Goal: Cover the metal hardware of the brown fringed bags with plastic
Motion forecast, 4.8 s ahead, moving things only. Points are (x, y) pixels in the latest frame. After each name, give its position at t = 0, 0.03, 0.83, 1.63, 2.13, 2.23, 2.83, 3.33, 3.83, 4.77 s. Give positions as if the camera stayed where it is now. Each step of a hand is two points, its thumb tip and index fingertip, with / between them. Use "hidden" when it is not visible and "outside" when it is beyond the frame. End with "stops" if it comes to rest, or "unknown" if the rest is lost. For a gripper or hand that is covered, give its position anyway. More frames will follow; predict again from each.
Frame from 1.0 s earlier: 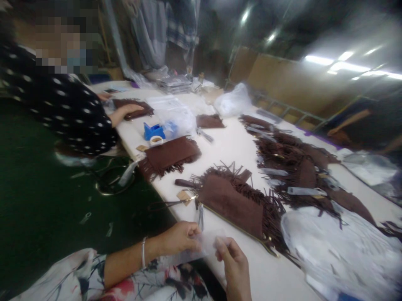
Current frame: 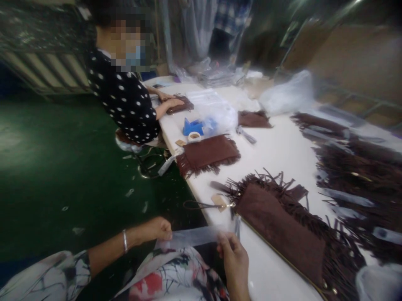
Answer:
brown fringed bag with wrist strap: (283, 227) (283, 227) (283, 227) (275, 222) (277, 225) (278, 226) (278, 224) (273, 227) (274, 226) (276, 233)
clear plastic sleeve: (192, 237) (192, 236) (177, 224) (172, 215) (166, 216) (169, 218) (165, 223) (156, 229) (183, 243) (197, 245)
left hand: (174, 237)/(169, 239) (174, 236)/(168, 238) (183, 222)/(178, 224) (173, 214)/(171, 218) (177, 212)/(179, 215) (181, 214)/(183, 216) (186, 215)/(185, 220) (185, 221)/(184, 224) (212, 227)/(209, 230) (233, 221)/(223, 216)
right hand: (222, 233)/(219, 242) (222, 233)/(219, 241) (201, 216)/(196, 221) (195, 202)/(195, 204) (196, 204)/(194, 210) (197, 204)/(194, 211) (197, 217)/(193, 225) (228, 224)/(225, 218) (230, 226)/(227, 217) (237, 226)/(230, 226)

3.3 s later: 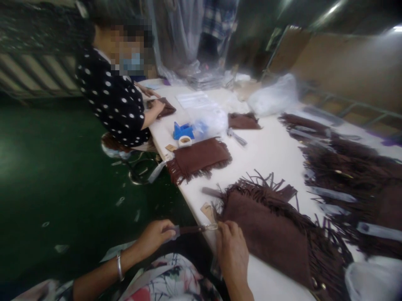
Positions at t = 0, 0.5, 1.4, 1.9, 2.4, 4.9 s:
clear plastic sleeve: (144, 244) (174, 257) (189, 259) (195, 257) (185, 261) hidden
left hand: (176, 232)/(175, 236) (204, 236)/(201, 239) (225, 228)/(215, 223) (221, 230)/(217, 235) unknown
right hand: (221, 231)/(218, 225) (223, 233)/(220, 224) (230, 234)/(222, 234) (230, 229)/(225, 232) (226, 240)/(221, 231) unknown

